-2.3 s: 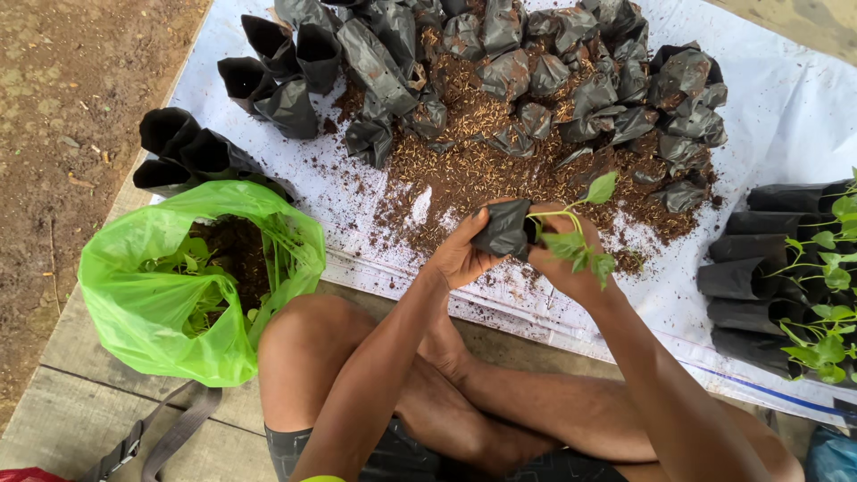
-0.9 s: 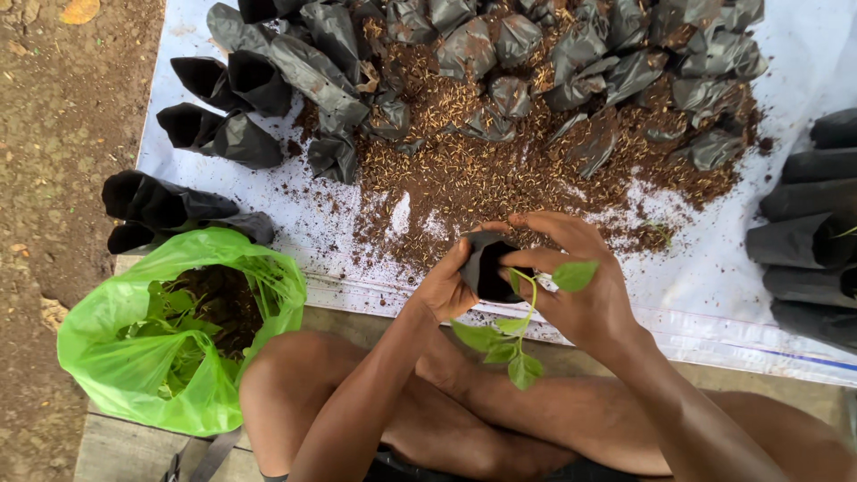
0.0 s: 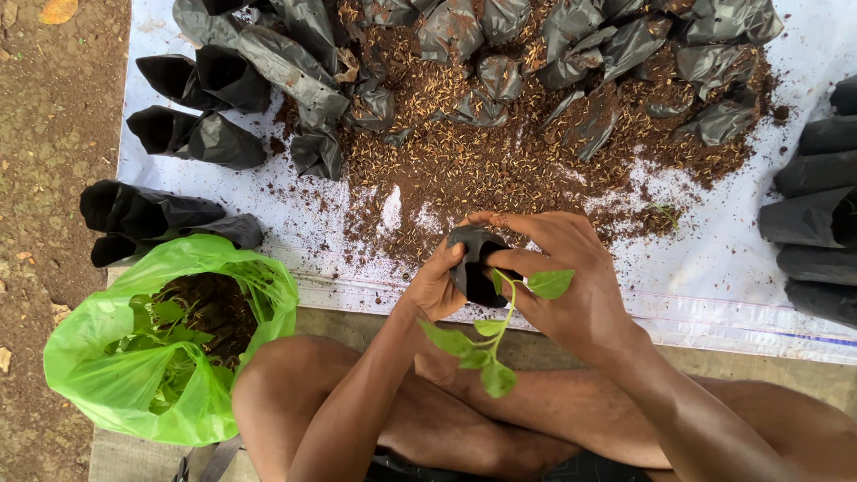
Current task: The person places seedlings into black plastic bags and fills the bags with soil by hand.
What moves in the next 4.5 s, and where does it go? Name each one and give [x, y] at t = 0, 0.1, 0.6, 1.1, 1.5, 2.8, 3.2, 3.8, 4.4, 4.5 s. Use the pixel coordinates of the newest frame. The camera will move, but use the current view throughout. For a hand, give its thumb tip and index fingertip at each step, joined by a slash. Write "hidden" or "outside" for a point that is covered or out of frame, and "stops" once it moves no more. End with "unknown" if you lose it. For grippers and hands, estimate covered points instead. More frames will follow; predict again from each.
black plastic planting bag: [479, 265] [480, 264] [480, 262] [488, 266] [494, 272] [456, 225] [459, 213] [470, 214] stops
green leafy seedling: [498, 329] [507, 330] [489, 324] [506, 322] [525, 330] [475, 280] [493, 260] [519, 249] [515, 255] [515, 255]
left hand: [463, 245]/[490, 214] [461, 242]/[495, 210] [465, 241]/[494, 212] [470, 245]/[498, 222] [468, 241]/[501, 220] [420, 213]/[444, 192] [424, 201]/[450, 177] [435, 203]/[458, 182] stops
right hand: [501, 269]/[501, 267] [501, 268]/[492, 258] [515, 249]/[501, 250] [504, 251]/[503, 247] [506, 242]/[509, 235] [401, 190]/[412, 164] [461, 127]/[471, 152] [507, 56]/[494, 109] [491, 91]/[497, 148] [491, 92]/[497, 149]

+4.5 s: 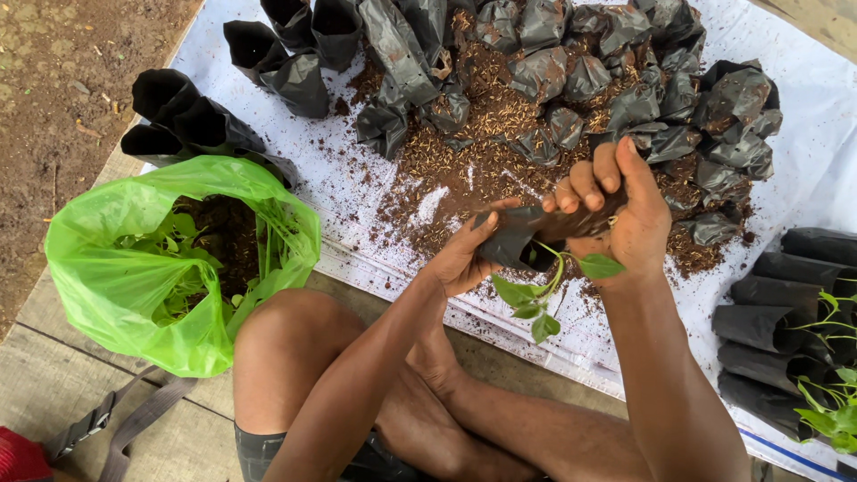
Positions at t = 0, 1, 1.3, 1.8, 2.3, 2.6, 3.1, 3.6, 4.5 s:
black plastic planting bag: [518, 238] [515, 243] [515, 233] [503, 224] stops
green leafy seedling: [550, 287] [539, 278] [537, 277] [510, 269] [529, 265] [532, 265] [536, 269] [534, 264] [519, 268]
left hand: [493, 217]/[513, 202] [491, 217]/[515, 204] [497, 212]/[510, 209] [471, 195]/[498, 196] [477, 204]/[501, 194] [480, 205]/[506, 190] [480, 204]/[505, 191] [477, 205]/[502, 190] [473, 209]/[491, 183]
right hand: [627, 144]/[614, 190] [537, 230]/[523, 218] [549, 189]/[540, 174] [495, 234]/[501, 231] [543, 152]/[536, 168] [643, 126]/[620, 159] [623, 138]/[594, 165] [652, 152]/[594, 183] [427, 193]/[434, 162]

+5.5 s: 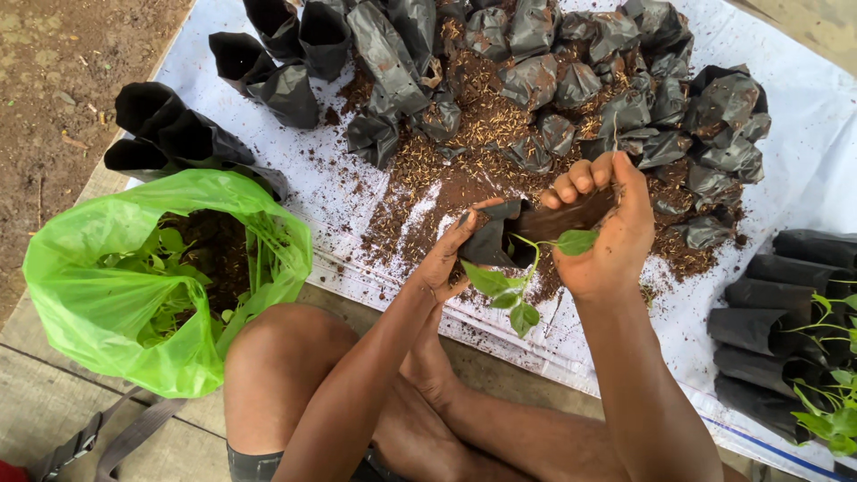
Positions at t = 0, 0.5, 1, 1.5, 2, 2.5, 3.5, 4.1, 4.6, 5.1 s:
black plastic planting bag: [498, 234] [500, 232] [507, 242] [519, 249] [514, 254] [518, 254] [507, 261] stops
green leafy seedling: [526, 278] [519, 270] [509, 270] [519, 283] [497, 281] [508, 286] [493, 290] stops
left hand: [475, 214]/[501, 198] [470, 209]/[502, 196] [480, 229]/[504, 215] [471, 197]/[470, 184] [511, 236]/[500, 231] [507, 251]/[495, 256] [453, 196]/[461, 197] [492, 218]/[486, 223] stops
right hand: [629, 156]/[605, 183] [630, 175]/[566, 160] [471, 293]/[516, 230] [500, 264]/[518, 244] [481, 268]/[519, 228] [518, 285]/[521, 264] [486, 197]/[501, 186] [581, 175]/[565, 199] [559, 195]/[550, 224] [565, 204]/[553, 208]

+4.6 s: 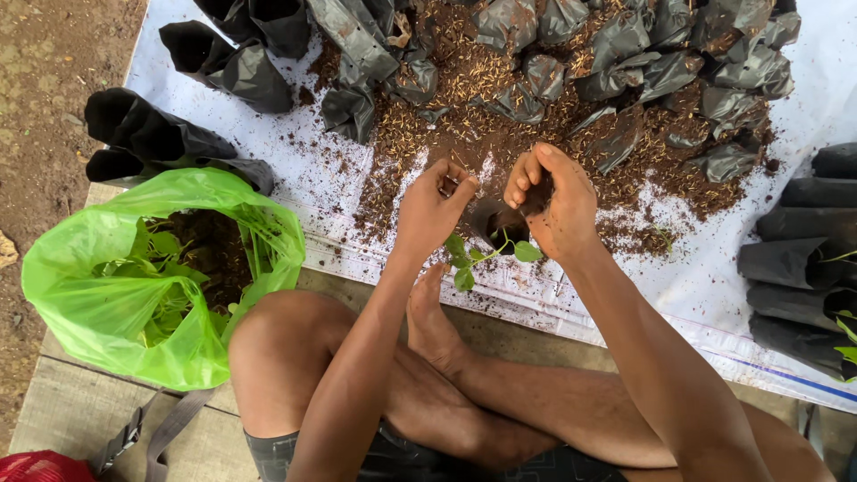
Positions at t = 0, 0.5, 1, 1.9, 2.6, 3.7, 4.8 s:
black plastic planting bag: [499, 224] [499, 224] [501, 231] [512, 236] [497, 232] [821, 161] [820, 156]
green leafy seedling: [482, 256] [482, 256] [482, 260] [502, 262] [481, 251] outside [828, 120]
left hand: [470, 183]/[468, 187] [468, 183]/[468, 185] [490, 222]/[476, 216] [488, 220]/[484, 226] [401, 209]/[399, 203] [428, 218]/[420, 214] [428, 222]/[421, 216]
right hand: [540, 147]/[534, 180] [556, 156]/[543, 162] [517, 266]/[515, 251] [555, 263]/[562, 229] [474, 257]/[513, 216] [784, 155]/[818, 174] [804, 144]/[807, 168]

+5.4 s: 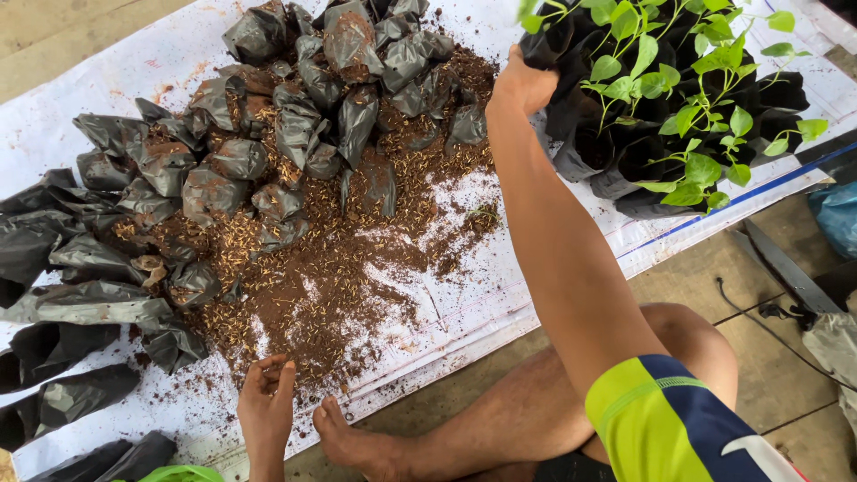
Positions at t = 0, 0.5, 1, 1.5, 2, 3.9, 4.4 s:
black plastic planting bag: [542, 44] [527, 42] [525, 50] [531, 36] [531, 46] outside outside
green leafy seedling: [538, 13] [484, 31] [486, 26] [493, 31] [498, 35] hidden outside
crumpled grey-black plastic bag: [467, 126] [467, 126] [467, 126] [467, 126] [467, 126] [467, 126] [448, 164]
right hand: [517, 46]/[538, 63] [514, 54]/[556, 47] [540, 39]/[540, 65] [552, 22]/[546, 24] [555, 32]/[558, 42] outside [443, 144]/[451, 134]

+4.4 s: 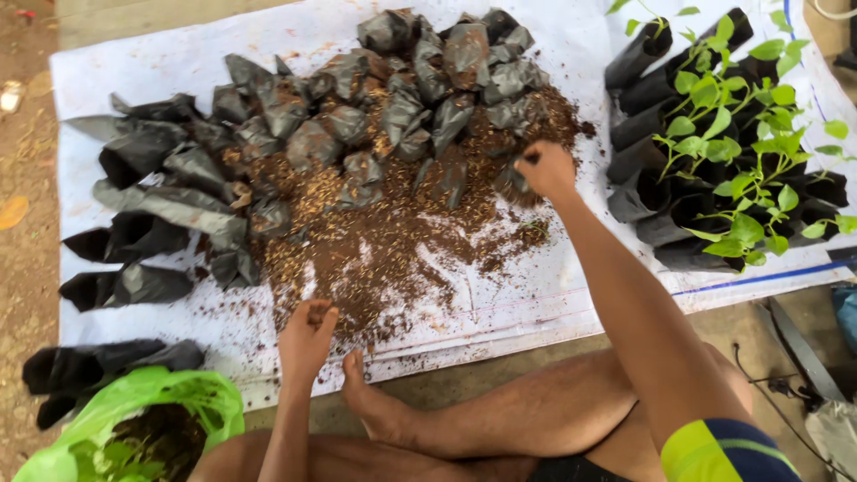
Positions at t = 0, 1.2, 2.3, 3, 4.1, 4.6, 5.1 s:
crumpled grey-black plastic bag: [516, 179] [500, 202] stops
black plastic planting bag: hidden hidden hidden [502, 36] [502, 36] [453, 38] [398, 247]
left hand: [334, 313]/[327, 308] [102, 421]/[79, 384] [287, 349]/[278, 351] [304, 330]/[300, 325] [422, 340]/[407, 337] [424, 343]/[416, 338] [358, 285]/[382, 280]
right hand: [516, 162]/[524, 156] [465, 261]/[462, 247] [402, 325]/[404, 312] [452, 263]/[447, 260] [484, 134]/[492, 126] [460, 32]/[461, 30] [403, 232]/[393, 225]

